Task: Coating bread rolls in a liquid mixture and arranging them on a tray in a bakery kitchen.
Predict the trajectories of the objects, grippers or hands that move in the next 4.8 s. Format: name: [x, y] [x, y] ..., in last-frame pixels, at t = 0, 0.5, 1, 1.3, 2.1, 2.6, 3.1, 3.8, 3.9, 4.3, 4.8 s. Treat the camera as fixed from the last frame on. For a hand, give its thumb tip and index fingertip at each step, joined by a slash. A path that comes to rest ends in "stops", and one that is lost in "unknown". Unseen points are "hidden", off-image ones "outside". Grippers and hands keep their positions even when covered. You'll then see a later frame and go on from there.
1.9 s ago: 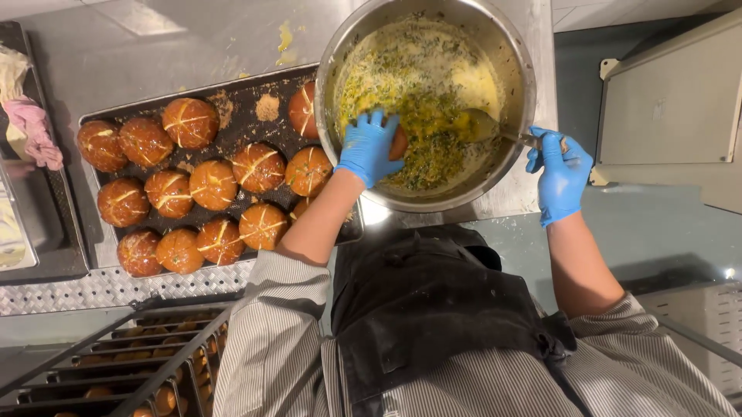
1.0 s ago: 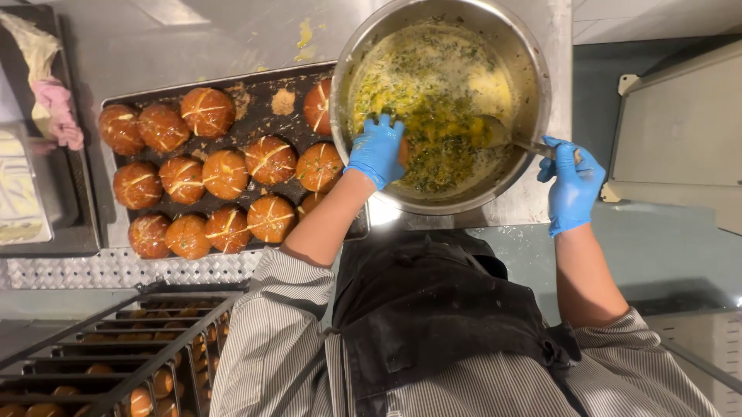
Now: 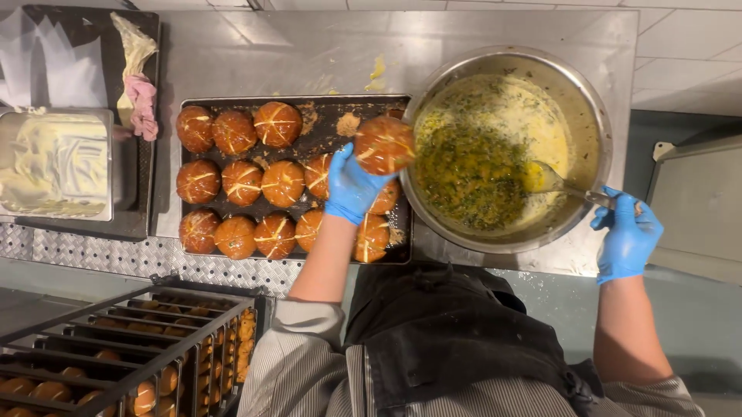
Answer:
dark glazed bread roll: [384, 145] [339, 120] [331, 122] stops
dark glazed bread roll: [395, 116] [395, 116] [393, 129] [390, 141] [424, 128] [469, 187] [467, 179] [453, 169] [443, 169] [370, 145] [385, 120]
large metal spoon: [566, 188] [559, 185] [524, 166] [504, 175] [592, 188] [598, 195] [600, 195] [581, 193] [579, 194] [580, 198] [582, 214]
left hand: [349, 143]/[376, 127] [318, 117]/[321, 112] [384, 129]/[377, 121] [384, 139]/[381, 135] [380, 131]/[402, 110] [461, 201]/[476, 153] [445, 201]/[465, 161] [448, 188]/[430, 155] [428, 178]/[422, 151] [337, 156]/[352, 131] [375, 123]/[371, 111]
right hand: [625, 194]/[611, 196] [631, 195]/[617, 197] [561, 179]/[545, 181] [545, 187]/[525, 187] [628, 204]/[609, 201] [623, 209]/[609, 205] [627, 204]/[612, 202] [622, 203]/[607, 200] [622, 203]/[607, 200] [623, 212]/[613, 204] [634, 235]/[626, 225]

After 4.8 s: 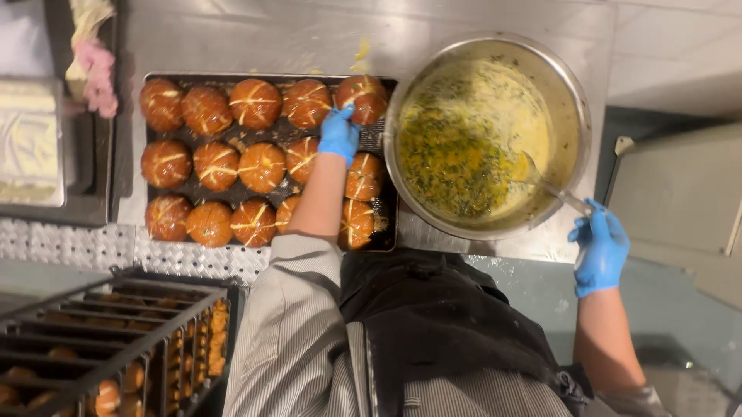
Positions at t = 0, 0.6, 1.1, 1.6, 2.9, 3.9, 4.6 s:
dark glazed bread roll: [361, 100] [337, 118] stops
large metal spoon: [553, 190] [528, 184] stops
baking tray of dark glazed rolls: [270, 162] [270, 162] [306, 142] [291, 148] [277, 233] outside outside
left hand: [350, 103]/[346, 90] [249, 232]/[245, 218] [294, 273]/[301, 267] [298, 258]/[300, 251] [318, 340]/[308, 316] outside outside
right hand: [596, 211]/[589, 203] [449, 231]/[441, 227] [437, 176]/[434, 183] [408, 213]/[413, 218] [352, 156]/[358, 168] [179, 373]/[195, 362] [18, 388]/[52, 394]

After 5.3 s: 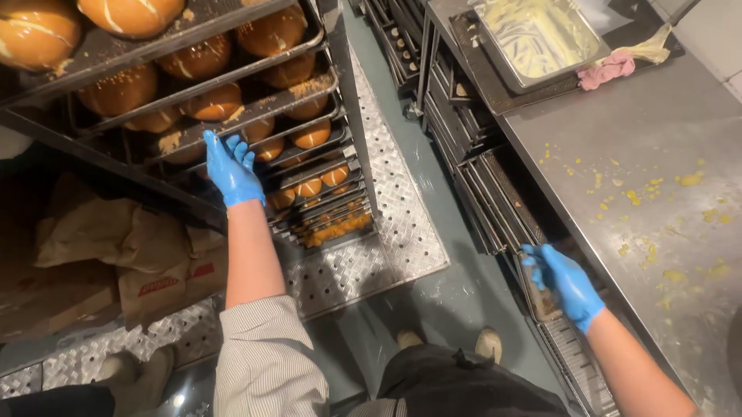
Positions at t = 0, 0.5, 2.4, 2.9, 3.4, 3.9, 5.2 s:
baking tray of dark glazed rolls: [215, 93] [187, 103] hidden hidden hidden hidden hidden
baking tray of pale rolls: [249, 147] [219, 138] [370, 210] [434, 122] [539, 94] [595, 87] [611, 109]
pale cream-striped bread roll: hidden hidden [330, 315] [330, 315] [330, 315] [330, 315] [609, 7]
left hand: [209, 134]/[221, 132] [227, 146]/[227, 140] unknown
right hand: [544, 251]/[522, 252] [557, 282]/[535, 284] [476, 214]/[455, 186] [490, 194]/[488, 177] [487, 173]/[481, 170] [508, 162]/[498, 161] [618, 336]/[609, 316]

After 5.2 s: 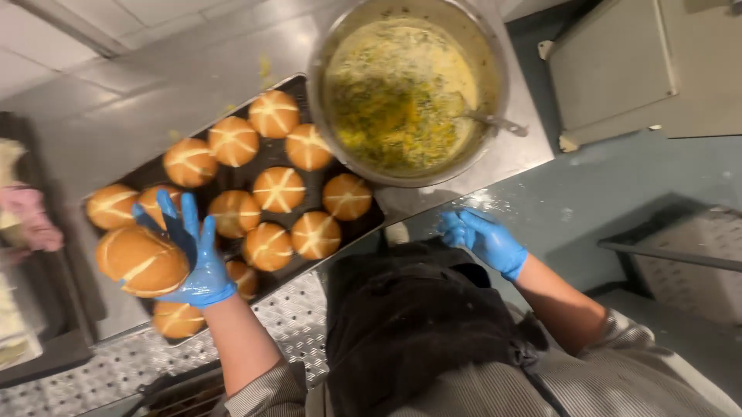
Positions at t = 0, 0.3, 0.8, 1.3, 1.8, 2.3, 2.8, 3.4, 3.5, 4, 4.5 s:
pale cream-striped bread roll: [141, 259] [315, 206] [413, 128] [412, 129] [400, 114] [353, 131] [145, 258] [153, 253] stops
pale cream-striped bread roll: [177, 317] [177, 317] [177, 317] [177, 317] [177, 317] [177, 317] [177, 317] [177, 317] [198, 301] [198, 294] [155, 301]
left hand: [123, 278]/[140, 206] [279, 216]/[313, 156] [435, 145]/[411, 99] [409, 148]/[422, 106] [390, 114]/[392, 100] [321, 140]/[344, 117] [124, 265]/[135, 246] [179, 303]/[178, 300] [198, 310]/[195, 307] [210, 305]/[204, 298] [162, 317]/[161, 288]
right hand: [467, 214]/[449, 217] [537, 195]/[512, 196] [572, 178]/[545, 178] [592, 178]/[564, 178] [593, 174]/[570, 175] [597, 154]/[566, 163] [524, 119]/[501, 138] [492, 124]/[472, 145] [488, 127]/[470, 148] [486, 126]/[466, 144] [521, 129]/[494, 145]

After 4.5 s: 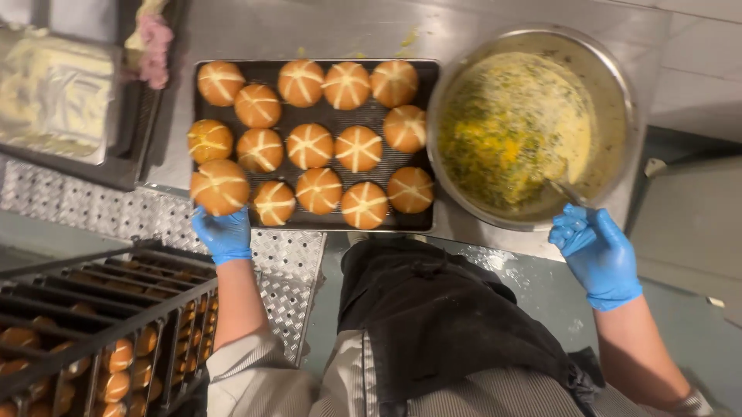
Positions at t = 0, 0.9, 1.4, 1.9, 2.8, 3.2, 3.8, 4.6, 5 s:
large metal spoon: [568, 191] [568, 191] [568, 191] [568, 191] [530, 138] [589, 163] [552, 192] [505, 154] [528, 206]
pale cream-striped bread roll: [219, 188] [524, 162] [512, 167] [524, 159] [393, 156] [228, 201] [230, 199] [219, 202] [219, 202]
left hand: [205, 205]/[213, 181] [514, 182]/[521, 134] [492, 189]/[510, 150] [510, 155]/[509, 139] [350, 158]/[371, 139] [196, 214]/[212, 183] [204, 202]/[226, 184] [252, 211]/[255, 208] [264, 214]/[267, 199]
right hand: [607, 212]/[573, 214] [666, 284]/[631, 271] [669, 288]/[634, 275] [663, 280]/[632, 270] [546, 159]/[543, 154] [600, 191]/[601, 175] [574, 196]/[559, 193] [528, 176]/[522, 158] [549, 230]/[541, 209]

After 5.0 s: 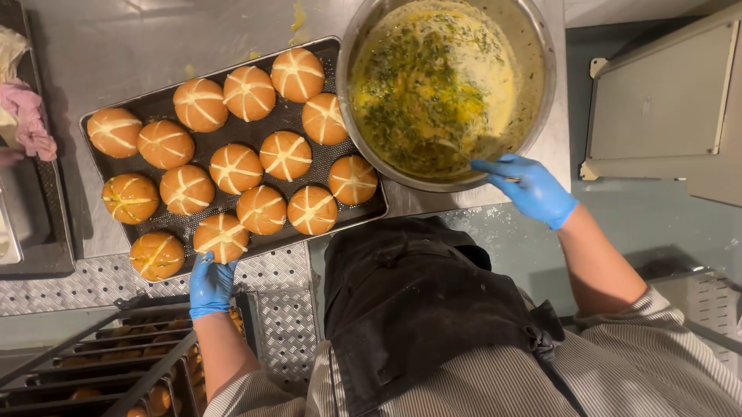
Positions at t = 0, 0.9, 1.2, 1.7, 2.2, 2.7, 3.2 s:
large metal spoon: [466, 158] [500, 125] [506, 121] [517, 125] [518, 123] [515, 127] [416, 122]
pale cream-striped bread roll: [220, 239] [287, 175] [350, 132] [415, 117] [411, 108] [408, 109] [227, 223]
left hand: [211, 254]/[210, 236] [244, 202]/[267, 155] [297, 131]/[357, 99] [412, 143]/[415, 85] [415, 124]/[409, 84] [375, 109]/[394, 97] [200, 234]/[220, 206]
right hand: [491, 178]/[477, 159] [518, 141]/[513, 126] [520, 149]/[516, 131] [525, 152]/[523, 134] [527, 152]/[524, 135] [526, 156]/[519, 140] [440, 158]/[428, 139]

